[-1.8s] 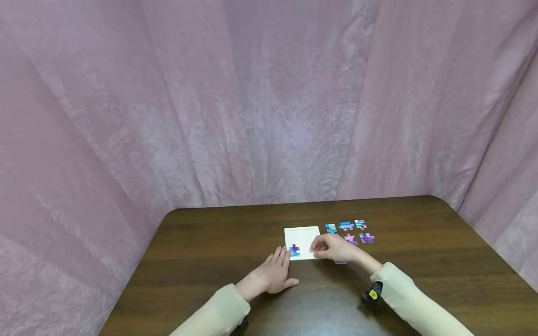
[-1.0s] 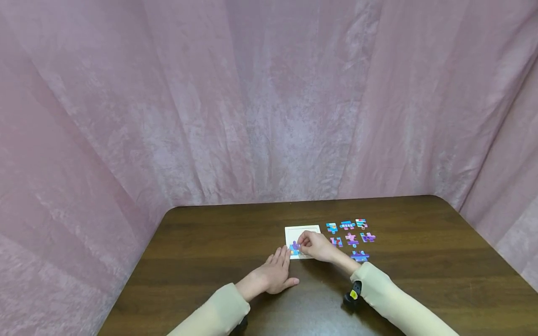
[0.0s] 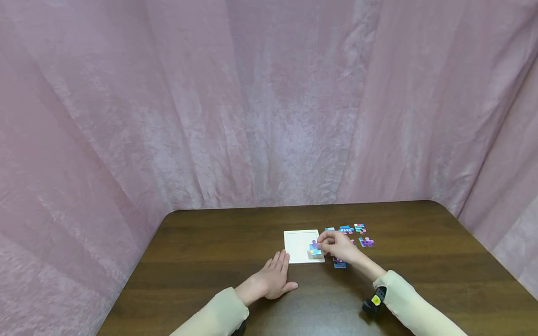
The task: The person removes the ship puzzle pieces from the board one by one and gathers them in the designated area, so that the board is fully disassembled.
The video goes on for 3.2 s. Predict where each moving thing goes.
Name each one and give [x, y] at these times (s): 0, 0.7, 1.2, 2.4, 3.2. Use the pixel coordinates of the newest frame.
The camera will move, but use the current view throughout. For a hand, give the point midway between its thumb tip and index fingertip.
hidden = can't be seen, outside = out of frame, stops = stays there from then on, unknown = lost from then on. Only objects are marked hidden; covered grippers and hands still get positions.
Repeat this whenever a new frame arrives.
blue and purple puzzle piece: [314, 248] [329, 249] [336, 251] [354, 252] [369, 255]
right hand: [314, 244] [328, 245] [335, 246] [353, 247] [367, 250]

